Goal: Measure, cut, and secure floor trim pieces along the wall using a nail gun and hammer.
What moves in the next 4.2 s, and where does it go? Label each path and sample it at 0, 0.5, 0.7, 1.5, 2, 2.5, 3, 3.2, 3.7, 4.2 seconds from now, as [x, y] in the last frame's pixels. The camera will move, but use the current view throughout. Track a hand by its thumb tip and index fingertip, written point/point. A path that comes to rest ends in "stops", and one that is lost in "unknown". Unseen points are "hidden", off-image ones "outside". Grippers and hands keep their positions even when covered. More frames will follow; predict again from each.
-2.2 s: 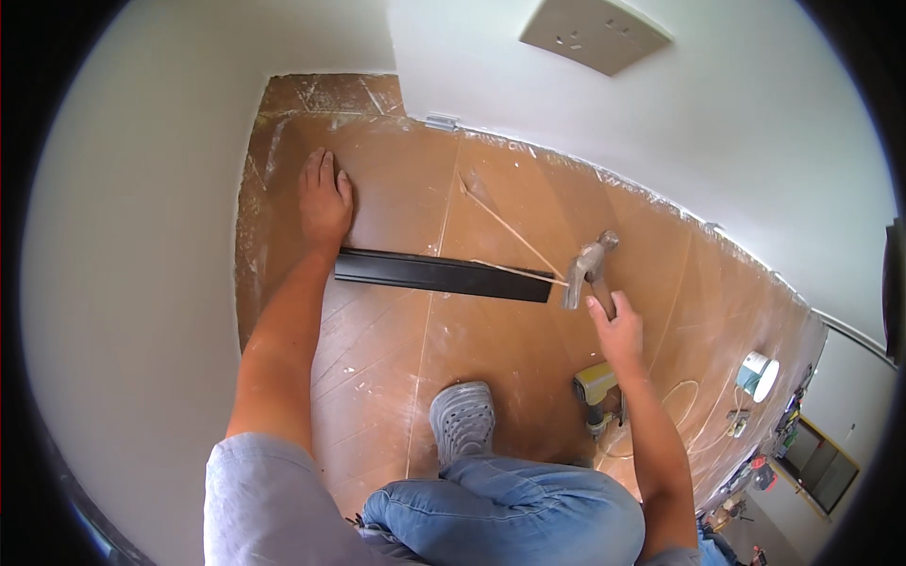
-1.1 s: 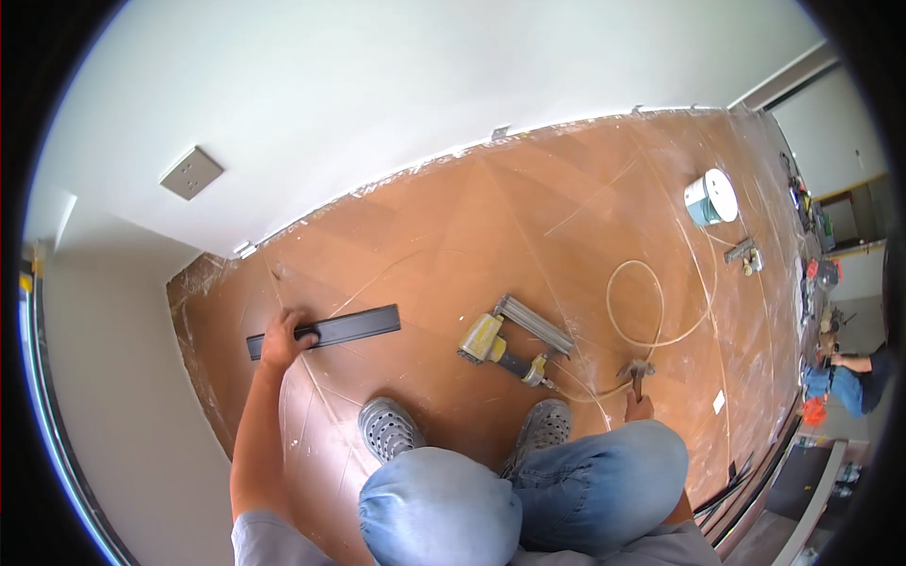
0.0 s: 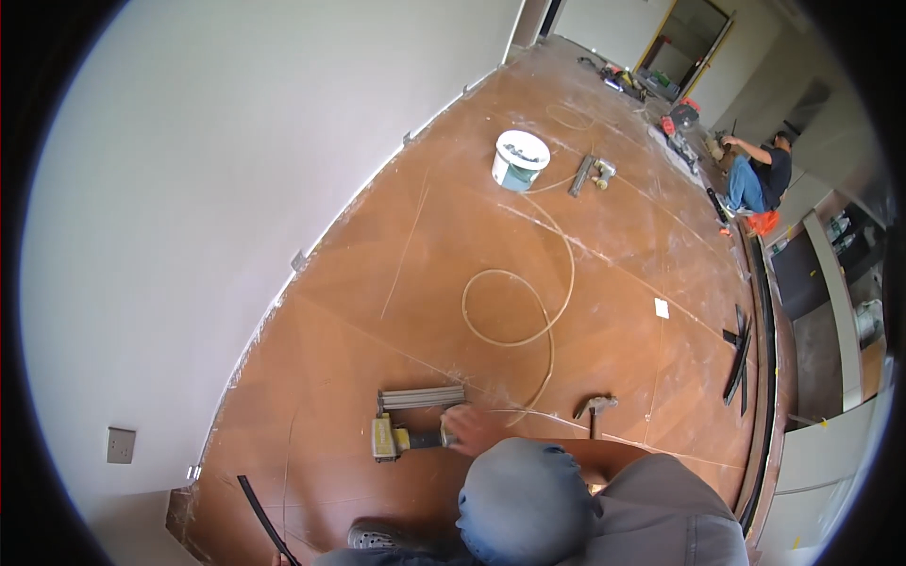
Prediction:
short black trim piece: [269, 526] [341, 509] [323, 521] [332, 506] [340, 538] [343, 556] outside outside [373, 508] [375, 504]
yellow pneumatic nail gun: [415, 424] [431, 394] [456, 341] [490, 314] stops
white bucket of clips: [520, 160] [520, 160] [520, 160] [520, 160] [481, 185] [432, 277] [438, 272] [440, 270] [426, 275] [426, 275]
metal trim clip: hidden hidden hidden hidden hidden hidden hidden hidden [452, 287] [328, 411]
left hand: [287, 555]/[287, 549] [338, 543]/[334, 536] [326, 543]/[321, 537] [319, 475]/[310, 475] [332, 511]/[323, 513] [359, 563]/[348, 564] outside outside [345, 510]/[349, 505] [355, 513]/[352, 509]
right hand: [452, 444]/[448, 421] [448, 419]/[450, 399] [472, 374]/[477, 355] [523, 178]/[522, 165] [494, 206]/[494, 206] [440, 285]/[428, 272] [444, 261]/[440, 255] [453, 239]/[450, 235] [457, 274]/[449, 266] [348, 403]/[325, 397]

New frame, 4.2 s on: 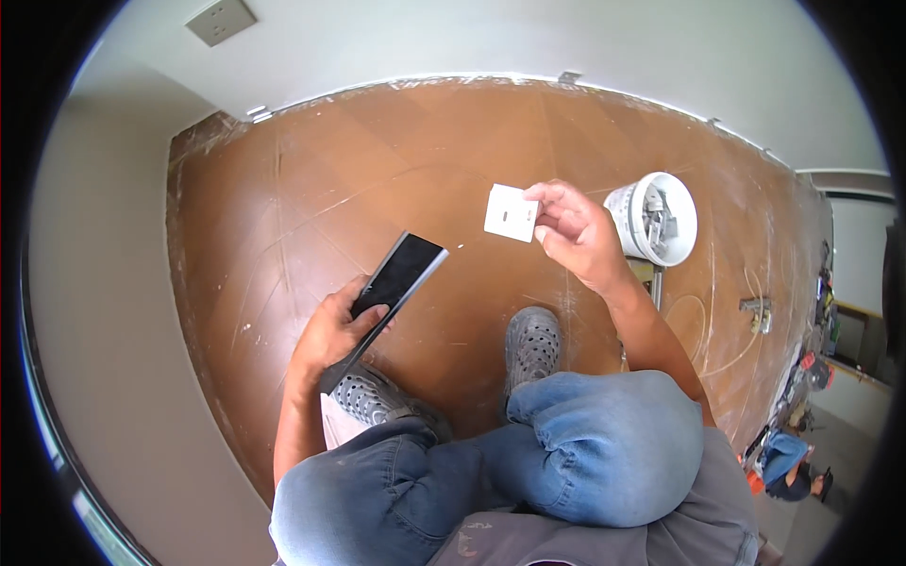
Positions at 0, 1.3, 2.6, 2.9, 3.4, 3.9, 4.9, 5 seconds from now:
short black trim piece: [382, 304] [410, 293] stops
metal trim clip: [511, 212] [471, 251] [459, 238] [458, 239] [455, 247] [454, 248] [448, 244] [447, 244]
left hand: [384, 309]/[383, 300] [418, 296]/[410, 293] [428, 278]/[419, 258] [430, 284]/[420, 263] [425, 288]/[413, 262] stops
right hand: [539, 231]/[526, 200] [474, 261]/[463, 251] [456, 250]/[452, 229] [463, 257]/[457, 220] [459, 270]/[446, 222] [457, 270]/[447, 224] [475, 243]/[459, 241] [473, 241]/[459, 240]

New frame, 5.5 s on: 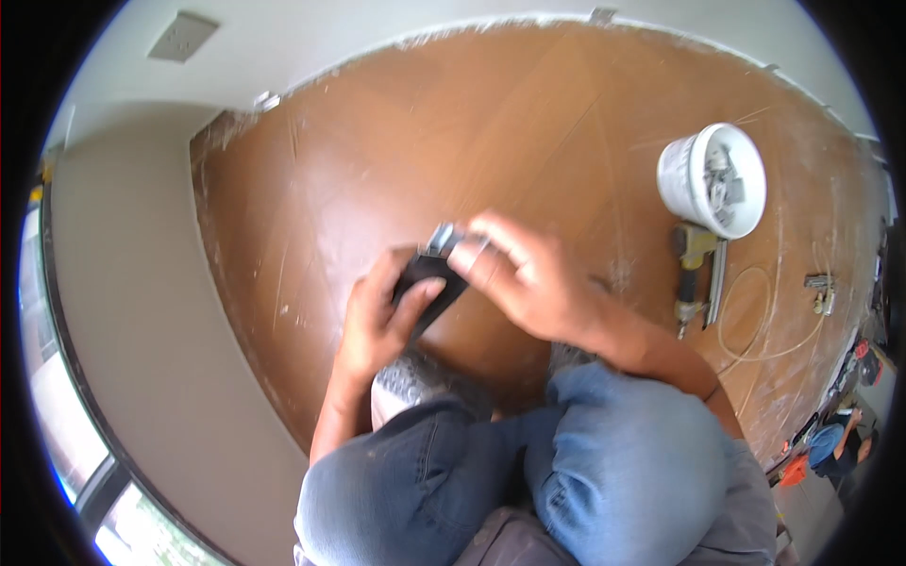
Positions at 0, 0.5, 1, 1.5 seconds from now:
short black trim piece: [426, 291] [436, 274] [332, 102] [342, 65]
metal trim clip: [450, 241] [492, 221] [440, 58] [435, 31]
left hand: [432, 284]/[423, 255] [452, 274]/[444, 252] [373, 85]/[375, 74] [373, 51]/[376, 41]
right hand: [463, 257]/[464, 241] [475, 242]/[481, 220] [499, 89]/[501, 72] [549, 210]/[543, 205]

